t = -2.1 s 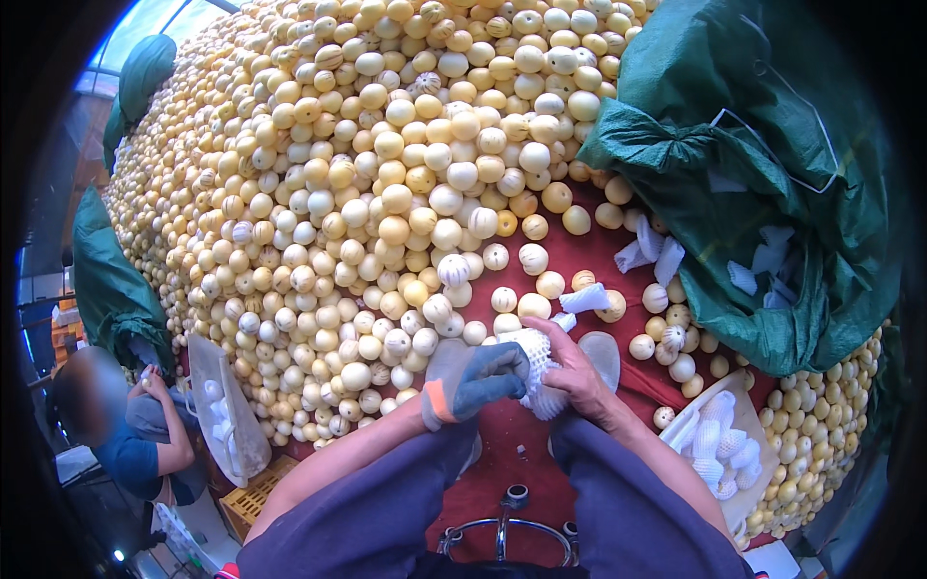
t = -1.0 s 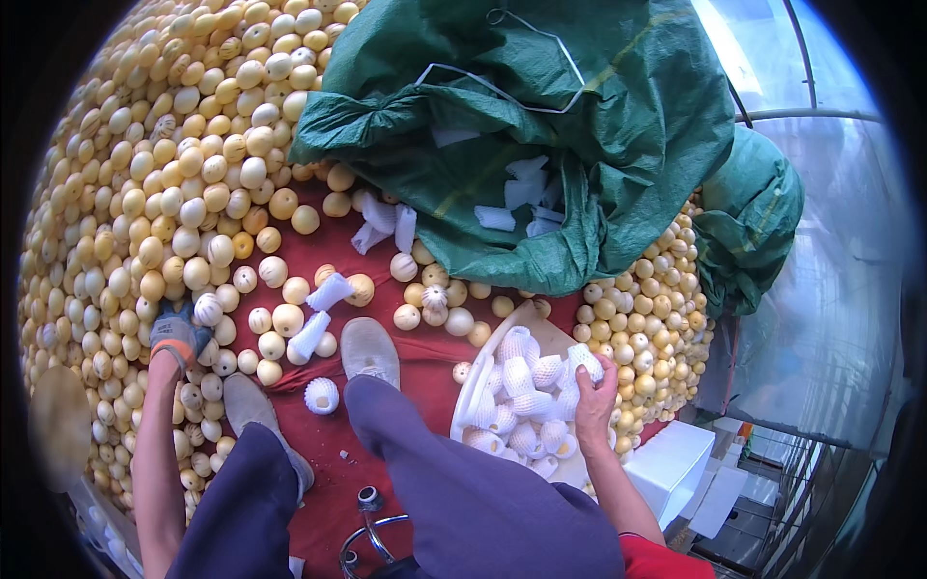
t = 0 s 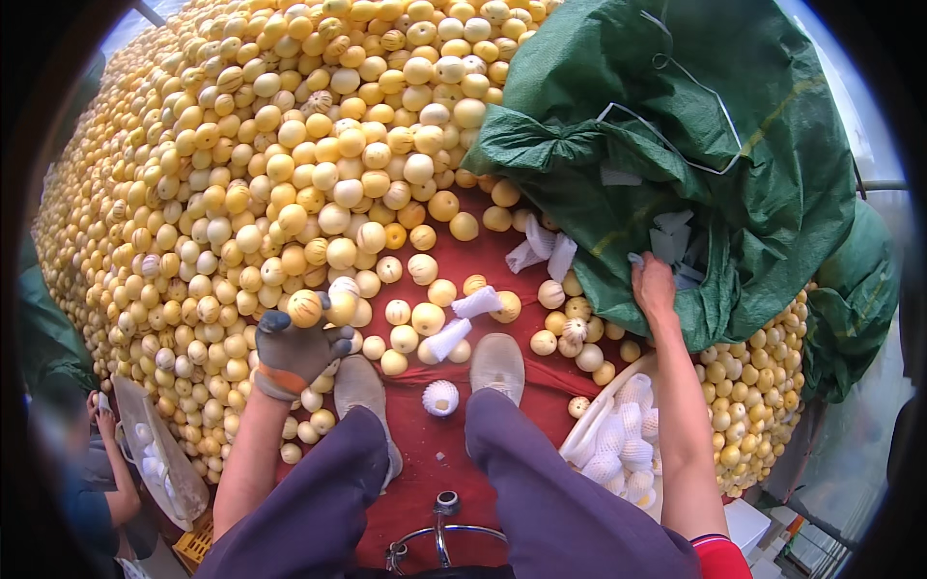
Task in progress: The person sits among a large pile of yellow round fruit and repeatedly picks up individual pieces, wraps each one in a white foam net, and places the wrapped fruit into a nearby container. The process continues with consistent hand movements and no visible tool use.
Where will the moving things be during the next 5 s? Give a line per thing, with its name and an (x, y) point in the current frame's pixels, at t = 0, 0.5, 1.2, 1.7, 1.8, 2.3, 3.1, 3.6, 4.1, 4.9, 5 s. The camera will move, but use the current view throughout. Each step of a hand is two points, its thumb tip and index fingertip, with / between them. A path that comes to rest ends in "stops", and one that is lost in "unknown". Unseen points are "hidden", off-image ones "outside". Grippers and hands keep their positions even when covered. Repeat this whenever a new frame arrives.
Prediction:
pale yellow round fruit: (340, 305) (416, 355) (404, 365) (413, 357) (424, 357) (431, 367) (455, 338) (425, 352) (417, 347) (411, 345) (401, 350)
striped yellow round fruit: (304, 308) (371, 364) (358, 372) (391, 373) (406, 378) (365, 370) (381, 363) (367, 347) (373, 353) (371, 352) (363, 350)
white foam net: (637, 261) (442, 321) (427, 347) (426, 339) (432, 337) (412, 354) (445, 335) (422, 350) (417, 344) (411, 344) (405, 349)
left hand: (283, 315)/(326, 297) (375, 362)/(403, 338) (348, 361)/(401, 358) (393, 375)/(414, 351) (397, 383)/(414, 355) (396, 379)/(392, 343) (358, 366)/(408, 340) (354, 346)/(399, 324) (404, 375)/(400, 347) (366, 349)/(389, 326) (358, 346)/(381, 328)
right hand: (636, 265)/(644, 257) (446, 324)/(462, 303) (444, 342)/(435, 338) (428, 376)/(436, 338) (425, 373)/(436, 334) (456, 361)/(416, 328) (455, 335)/(461, 315) (437, 338)/(427, 326) (409, 368)/(424, 314) (427, 351)/(437, 342) (430, 353)/(432, 346)

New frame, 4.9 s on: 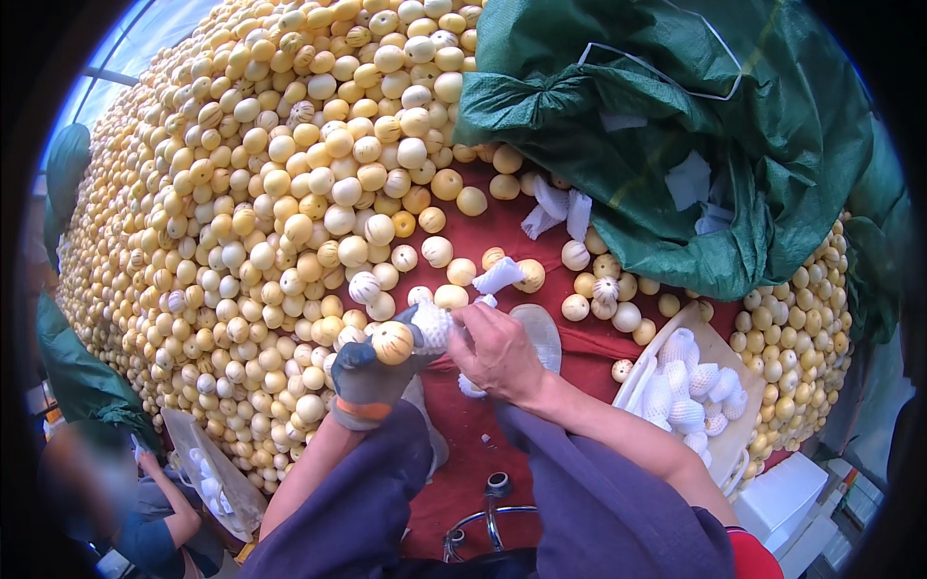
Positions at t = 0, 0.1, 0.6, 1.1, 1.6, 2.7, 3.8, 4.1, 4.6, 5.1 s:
pale yellow round fruit: (430, 330) (423, 336) (417, 349) (388, 336) (394, 341) (448, 396) (562, 353) (645, 362) hidden hidden
striped yellow round fruit: (392, 343) (385, 342) (392, 339) (409, 332) (418, 328) (452, 320) (542, 318) (642, 318) hidden hidden
white foam net: (430, 329) (426, 335) (420, 349) (388, 333) (394, 341) (446, 401) (563, 354) (645, 364) hidden hidden
white foam net: (498, 276) (498, 276) (491, 274) (439, 309) (428, 301) (451, 317) (542, 316) (642, 317) hidden hidden
pale yellow round fruit: hidden hidden hidden hidden hidden hidden hidden hidden (336, 292) (378, 324)
left hand: (385, 341)/(409, 313) (377, 339)/(402, 317) (372, 344)/(407, 324) (423, 356)/(404, 316) (424, 348)/(402, 316) (454, 371)/(464, 360) (349, 298)/(333, 251) (346, 291)/(326, 246) (314, 298)/(305, 260) (351, 329)/(362, 281)
right hand: (446, 334)/(455, 324) (450, 336)/(452, 328) (497, 276)/(511, 257) (453, 318)/(468, 309) (414, 343)/(433, 313) (457, 310)/(449, 300) (559, 309)/(542, 293) (659, 321)/(654, 298) (725, 422)/(738, 415) (584, 227)/(590, 209)

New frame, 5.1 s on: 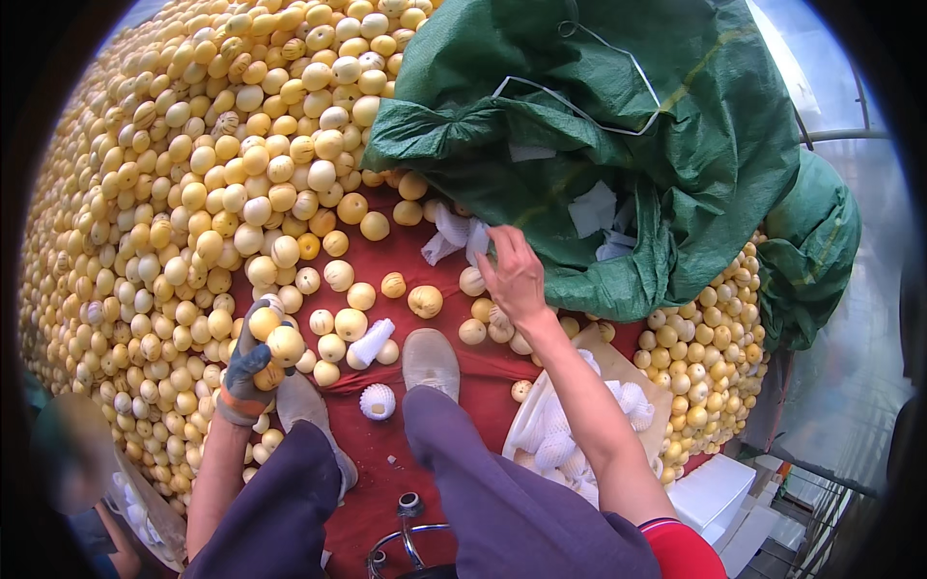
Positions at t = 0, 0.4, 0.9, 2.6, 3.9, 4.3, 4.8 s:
pale yellow round fruit: (284, 346) (306, 344) (328, 364) (306, 354) (261, 332) (233, 323) (279, 373)
striped yellow round fruit: (268, 376) (287, 377) (305, 393) (306, 400) (288, 373) (330, 349) (342, 338)
white foam net: (477, 240) (488, 243) (389, 312) (309, 351) (264, 328) (236, 321) (283, 372)
white foam net: (452, 227) (452, 227) (452, 227) (431, 221) (310, 347) (317, 326) (325, 333)
left hand: (259, 351)/(270, 302) (293, 353)/(271, 298) (306, 368)/(315, 321) (294, 355)/(329, 340) (270, 351)/(266, 312) (222, 333)/(247, 299) (290, 401)/(306, 350)
right hand: (486, 256)/(493, 238) (501, 241)/(504, 240) (392, 321)/(405, 309) (452, 218)/(473, 212) (299, 378)/(297, 358) (324, 367)/(318, 328) (331, 360)/(340, 316)

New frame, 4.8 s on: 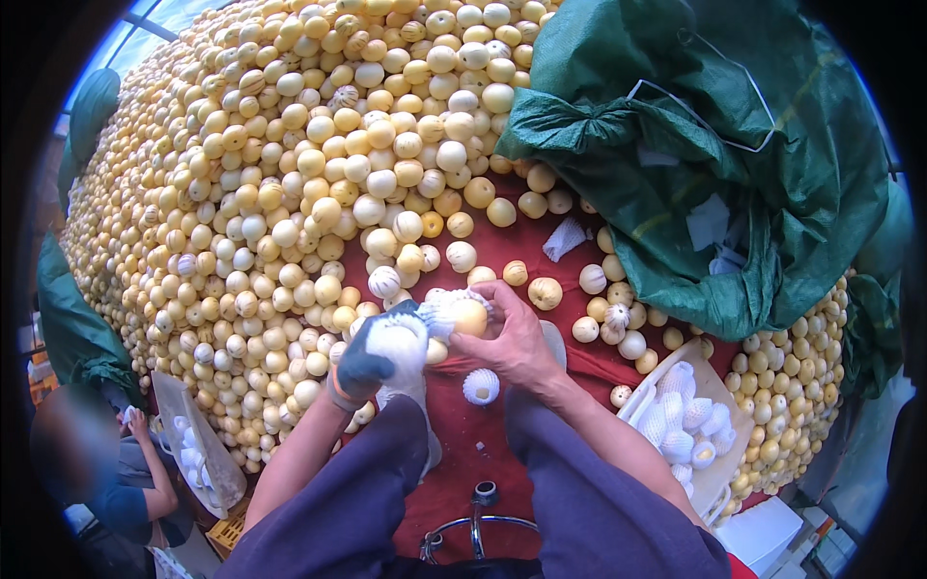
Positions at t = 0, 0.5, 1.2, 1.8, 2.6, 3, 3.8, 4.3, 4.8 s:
pale yellow round fruit: (395, 345) (451, 407) (500, 382) hidden hidden hidden hidden hidden hidden
striped yellow round fruit: (465, 318) (482, 332) (486, 338) (688, 362) hidden hidden hidden hidden hidden
white foam net: (395, 345) (451, 408) (500, 382) hidden hidden hidden hidden hidden hidden
white foam net: (448, 311) (480, 330) (484, 336) (697, 361) hidden hidden hidden hidden hidden
yellow round fruit: hidden hidden hidden hidden hidden hidden hidden (180, 370) (227, 557)
yellow round fruit: hidden hidden hidden hidden hidden hidden hidden (161, 383) (190, 552)
yellow round fruit: hidden hidden hidden hidden hidden hidden hidden (195, 407) outside
white foam net: hidden hidden hidden hidden (704, 220) (688, 247) (701, 429) (801, 457) (561, 515)
left hand: (403, 373)/(427, 326) (445, 439)/(487, 373) (372, 329)/(379, 283) (339, 333)/(334, 298) (338, 333)/(353, 288) (337, 335)/(349, 295) (391, 327)/(377, 299) (136, 381)/(161, 349) (169, 557)/(190, 526)
right hand: (452, 338)/(464, 296) (484, 326)/(475, 306) (486, 336)/(481, 320) (677, 369)/(697, 347) (703, 245)/(721, 216) (687, 256)/(706, 234) (678, 434)/(698, 421) (811, 487)/(814, 446) (556, 534)/(575, 486)

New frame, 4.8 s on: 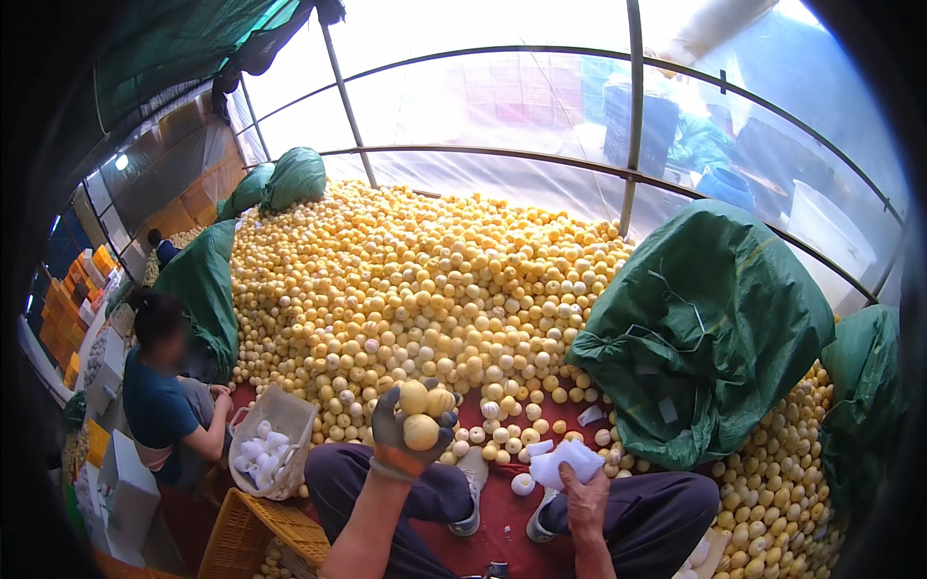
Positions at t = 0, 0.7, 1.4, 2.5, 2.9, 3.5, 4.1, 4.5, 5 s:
yellow round fruit: (439, 402) (498, 479) (498, 481) (511, 484) (523, 485) (527, 477) hidden hidden hidden
yellow round fruit: (411, 397) (474, 475) (473, 478) (487, 485) (491, 470) (486, 467) (466, 457) (456, 453) (481, 451)
yellow round fruit: (420, 431) (470, 503) (469, 502) (479, 510) (486, 500) (480, 479) (463, 482) (453, 478) (475, 477)
white foam net: (568, 463) (544, 464) (530, 469) (528, 475) (521, 470) (529, 472) (707, 572) hidden hidden
left hand: (397, 391)/(432, 385) (497, 489)/(494, 471) (495, 486)/(496, 465) (489, 488)/(499, 479) (494, 476)/(503, 456) (494, 482)/(497, 479) (454, 450)/(470, 441) (444, 442)/(461, 435) (467, 448)/(480, 437)
right hand: (565, 465)/(575, 454) (548, 468)/(558, 459) (537, 476)/(551, 473) (506, 489)/(521, 478) (533, 488)/(522, 467) (517, 479)/(539, 461) (716, 567)/(738, 548) (563, 458)/(570, 454) (539, 470)/(548, 471)

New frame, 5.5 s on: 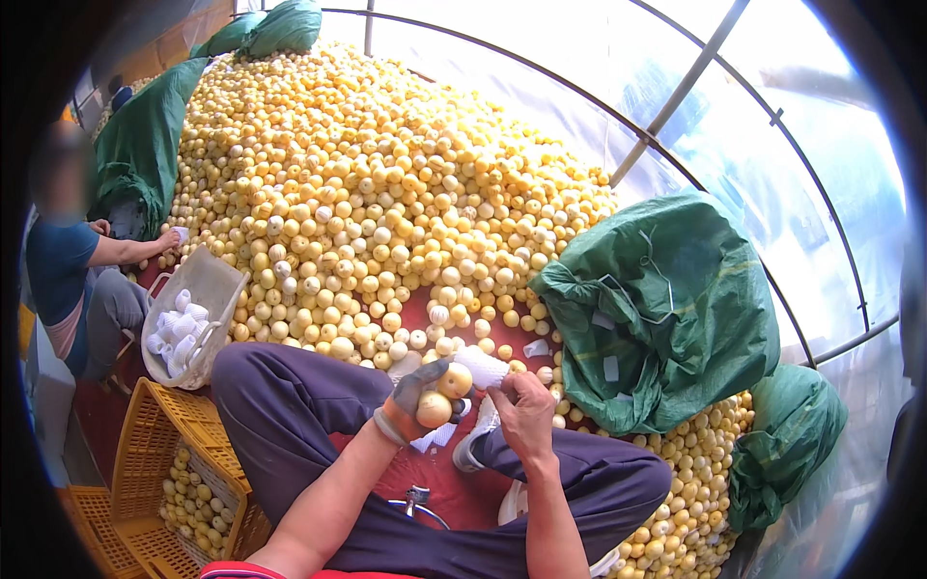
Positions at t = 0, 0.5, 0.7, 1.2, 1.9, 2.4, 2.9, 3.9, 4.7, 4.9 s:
yellow round fruit: (455, 381) (470, 401) (489, 401) (484, 396) (527, 408) (554, 437) hidden hidden hidden hidden
yellow round fruit: (433, 410) (444, 429) (439, 425) (444, 422) (403, 435) (401, 453) (411, 442) (445, 403) (501, 391) (484, 387)
white foam net: (479, 368) (478, 391) (480, 387) (475, 382) (523, 407) (546, 435) hidden hidden hidden hidden
white foam net: (423, 440) (423, 440) (423, 440) (423, 440) (423, 440) (418, 427) (469, 384) (462, 391) (499, 385) (485, 385)
left hand: (446, 379)/(463, 375) (463, 383)/(477, 392) (449, 389)/(466, 390) (464, 388)/(463, 391) (421, 426)/(420, 425) (426, 449)/(418, 422) (452, 397)/(450, 385) (441, 365)/(451, 369) (469, 385)/(461, 383) (447, 374)/(449, 379)
right hand: (491, 388)/(500, 389) (463, 409)/(481, 397) (490, 402)/(491, 387) (476, 397)/(494, 383) (546, 382)/(532, 381) (579, 420)/(576, 409) (497, 407)/(504, 397) (445, 418)/(467, 395) (484, 395)/(505, 378) (479, 391)/(499, 374)

